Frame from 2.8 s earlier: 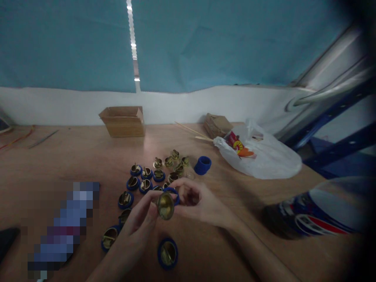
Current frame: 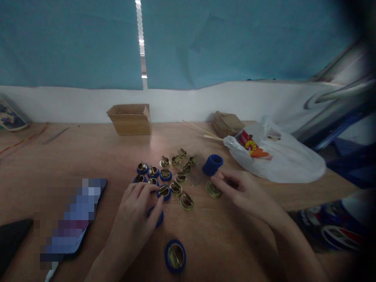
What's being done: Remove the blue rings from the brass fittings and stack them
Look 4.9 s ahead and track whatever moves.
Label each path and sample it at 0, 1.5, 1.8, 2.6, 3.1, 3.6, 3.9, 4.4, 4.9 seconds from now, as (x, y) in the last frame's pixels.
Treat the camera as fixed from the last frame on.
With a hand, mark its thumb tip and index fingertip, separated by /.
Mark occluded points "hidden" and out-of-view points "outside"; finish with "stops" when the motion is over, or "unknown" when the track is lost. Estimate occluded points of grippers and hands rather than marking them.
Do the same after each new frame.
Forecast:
brass fitting: (214, 189) (197, 208) (197, 208) (197, 208) (197, 208) (197, 208) hidden hidden hidden
brass fitting: (164, 191) (172, 195) (178, 192) (171, 199) (171, 199) (171, 200) (170, 201) (171, 204) (173, 202)
blue ring: (164, 194) (174, 195) (178, 190) (171, 195) (171, 194) (169, 193) (168, 195) (169, 197) (174, 198)
left hand: (159, 197)/(160, 191) (164, 210)/(174, 198) (167, 223)/(184, 207) (170, 202)/(172, 193) (171, 204)/(171, 192) (171, 210)/(168, 196) (168, 213)/(173, 192) (168, 212)/(175, 193) (167, 210)/(170, 200)
right hand: (210, 178)/(225, 191) (188, 194)/(192, 201) (181, 197)/(174, 194) (178, 202)/(174, 193) (177, 199)/(173, 193) (179, 199)/(177, 192) (179, 201)/(176, 193) (181, 202)/(178, 196) (182, 202)/(178, 201)

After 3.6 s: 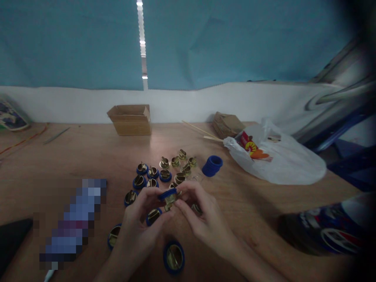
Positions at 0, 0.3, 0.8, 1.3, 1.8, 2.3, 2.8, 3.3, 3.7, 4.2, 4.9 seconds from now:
blue ring: (168, 194) (167, 196) (169, 198) (173, 199) (174, 198) (171, 201) (172, 201) (173, 203) (173, 205) (166, 202) (163, 201)
left hand: (170, 211)/(167, 197) (168, 214)/(172, 193) (167, 213)/(174, 194) (166, 211)/(169, 201) (164, 206)/(165, 194) (164, 207)/(164, 199) (169, 209)/(164, 203) (170, 211)/(165, 205) (168, 209)/(165, 206) (162, 198)/(159, 198) (165, 198)/(165, 194)
right hand: (179, 200)/(177, 193) (178, 202)/(175, 194) (180, 203)/(177, 197) (181, 203)/(178, 202) (182, 201)/(176, 197) (177, 208)/(174, 200) (176, 205)/(177, 198) (179, 204)/(180, 200) (176, 206)/(180, 205) (177, 203)/(180, 192) (172, 208)/(177, 192)

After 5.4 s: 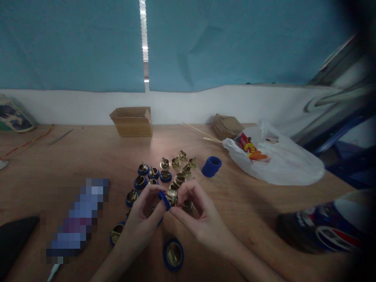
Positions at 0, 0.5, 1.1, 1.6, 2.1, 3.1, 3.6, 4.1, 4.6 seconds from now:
brass fitting: (172, 197) (170, 198) (173, 196) (171, 199) (165, 193) (171, 200) stops
blue ring: (164, 200) (163, 198) (164, 207) (161, 207) (154, 206) (159, 211) stops
left hand: (168, 198)/(167, 194) (167, 196)/(168, 188) (171, 201)/(171, 189) (169, 199)/(170, 189) (163, 191)/(163, 184) (169, 196)/(170, 190) stops
right hand: (174, 207)/(180, 201) (179, 199)/(181, 199) (176, 195)/(179, 211) (173, 199)/(179, 216) (197, 173)/(193, 184) (202, 178)/(199, 184) (200, 182)/(200, 190) (200, 182)/(199, 188) (203, 182)/(199, 186)

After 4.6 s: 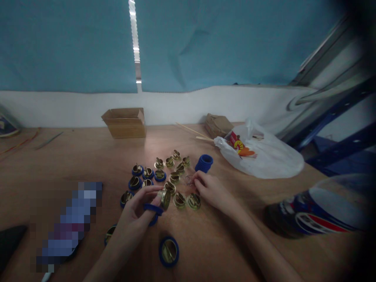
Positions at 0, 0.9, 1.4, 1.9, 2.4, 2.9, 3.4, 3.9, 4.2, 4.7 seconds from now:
brass fitting: (164, 198) (166, 199) (169, 199) (178, 187) (202, 190) stops
blue ring: (153, 209) (154, 209) (163, 220) (160, 218) (155, 213) (157, 214) (162, 210) (168, 210) (165, 206) (165, 201)
left hand: (163, 195)/(165, 190) (164, 195)/(164, 190) (165, 208)/(161, 190) (161, 206)/(170, 194) (153, 206)/(162, 203) (154, 209)/(161, 205) (158, 208)/(164, 205) (168, 206)/(165, 200) (162, 200)/(156, 196) (161, 197)/(154, 194)
right hand: (196, 179)/(193, 184) (198, 175)/(193, 178) (175, 195)/(173, 191) (181, 183)/(180, 181) (201, 179)/(199, 186) (200, 179)/(201, 187) (174, 205)/(177, 206) (170, 201)/(170, 205) (164, 220)/(162, 198) (164, 212)/(164, 195)

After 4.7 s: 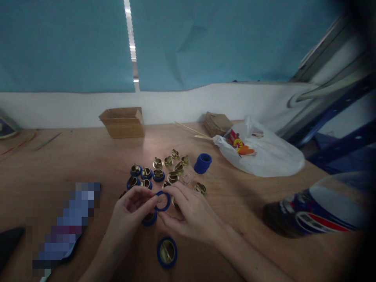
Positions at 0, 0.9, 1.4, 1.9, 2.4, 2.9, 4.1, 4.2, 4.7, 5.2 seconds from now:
blue ring: (162, 201) (208, 156) (208, 158) stops
brass fitting: (167, 251) (167, 251) (167, 251) (166, 249) (171, 230) (159, 201) (157, 200) (157, 201) (160, 204) (162, 206)
blue ring: (167, 253) (167, 253) (167, 253) (166, 250) (174, 229) (156, 197) (155, 196) (155, 195) (158, 197) (161, 202)
left hand: (158, 198)/(151, 195) (167, 215)/(169, 216) (178, 266)/(181, 242) (184, 278)/(179, 243) (177, 239)/(180, 227) (153, 196)/(158, 184) (161, 206)/(161, 192) (160, 205)/(160, 191) (166, 216)/(163, 192) (166, 215)/(165, 192)
right hand: (162, 212)/(161, 195) (206, 163)/(209, 149) (208, 161)/(208, 152) (206, 161)/(208, 151) (206, 167)/(202, 166) (161, 217)/(160, 204) (167, 206)/(163, 192) (167, 206)/(163, 192) (171, 201)/(167, 193) (174, 202)/(167, 199)

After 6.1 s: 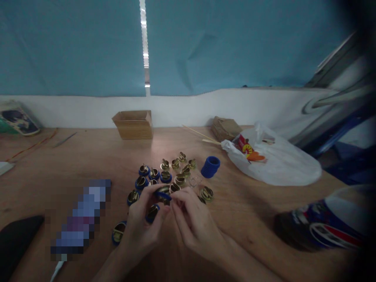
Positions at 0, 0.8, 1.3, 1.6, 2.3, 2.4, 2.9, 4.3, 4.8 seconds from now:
brass fitting: (164, 193) (174, 200) (173, 208) (172, 217) (172, 206) (172, 206) (169, 205) (174, 211) (172, 206)
left hand: (167, 206)/(167, 189) (158, 193)/(157, 190) (170, 199)/(174, 205) (170, 205)/(173, 220) (172, 206)/(180, 203) (173, 207)/(181, 202) (167, 198)/(176, 203) (172, 203)/(179, 209) (170, 207)/(174, 200)
right hand: (176, 207)/(170, 203) (174, 198)/(184, 204) (166, 222)/(185, 216) (164, 231)/(179, 224) (174, 215)/(185, 223) (175, 215)/(187, 223) (199, 173)/(197, 185) (194, 180)/(193, 184) (195, 176)/(191, 181)

